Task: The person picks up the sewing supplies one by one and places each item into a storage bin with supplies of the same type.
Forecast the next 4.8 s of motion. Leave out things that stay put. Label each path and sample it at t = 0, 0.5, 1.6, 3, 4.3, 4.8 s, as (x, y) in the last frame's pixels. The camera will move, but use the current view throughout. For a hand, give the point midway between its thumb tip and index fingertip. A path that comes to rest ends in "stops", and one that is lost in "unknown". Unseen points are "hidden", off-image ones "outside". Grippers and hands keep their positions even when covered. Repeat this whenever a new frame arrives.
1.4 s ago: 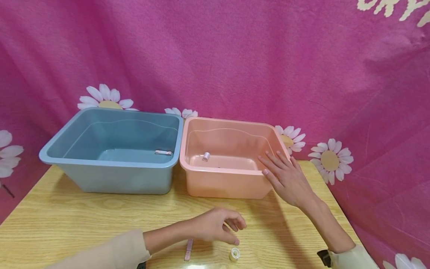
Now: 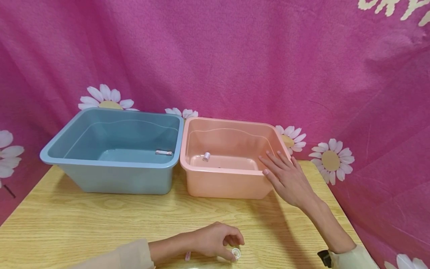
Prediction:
pale yellow thread spool: (236, 254) (236, 254) (237, 253) (243, 228) (244, 193) (244, 181)
left hand: (241, 247) (240, 248) (240, 250) (245, 227) (247, 194) (246, 181)

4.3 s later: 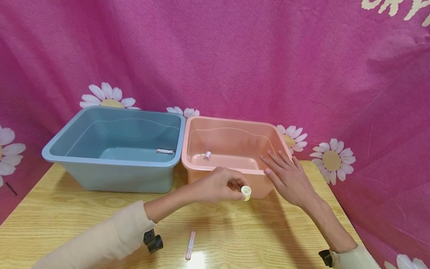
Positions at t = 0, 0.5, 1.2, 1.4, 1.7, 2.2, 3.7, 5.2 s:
pale yellow thread spool: (246, 193) (245, 180) (239, 164) (239, 158) (240, 154) (240, 151) (234, 146) (227, 161)
left hand: (248, 193) (247, 181) (242, 165) (241, 160) (242, 156) (243, 152) (236, 147) (232, 154)

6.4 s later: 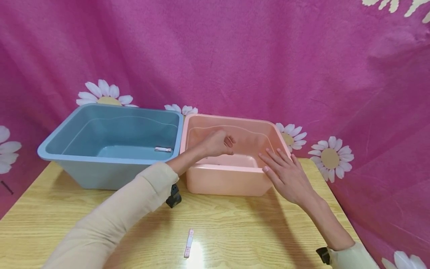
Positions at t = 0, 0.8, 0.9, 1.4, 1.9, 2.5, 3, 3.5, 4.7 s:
left hand: (236, 148) (241, 147) (241, 148) (238, 154) (235, 169) (225, 186) (209, 197) (202, 211) (199, 231)

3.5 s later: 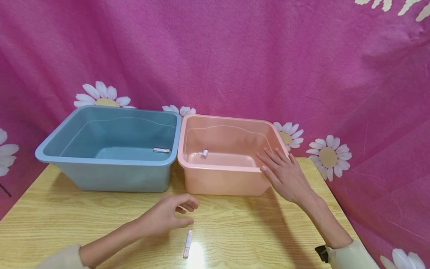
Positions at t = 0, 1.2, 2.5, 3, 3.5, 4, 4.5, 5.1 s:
pink and white strip-shaped sewing item: (187, 244) (187, 244) (192, 245) (194, 243) (193, 239) (191, 229) (187, 219) (180, 209)
left hand: (201, 211) (198, 232) (196, 236) (196, 235) (196, 232) (193, 224) (189, 214) (182, 205)

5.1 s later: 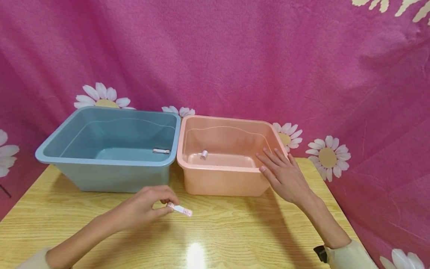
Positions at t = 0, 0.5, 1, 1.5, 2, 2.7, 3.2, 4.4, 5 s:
pink and white strip-shaped sewing item: (179, 209) (171, 196) (159, 183) (147, 168) (141, 158) (135, 149) (131, 144) (132, 138) (136, 140)
left hand: (181, 205) (172, 193) (160, 183) (149, 169) (144, 159) (139, 150) (135, 146) (135, 139) (138, 140)

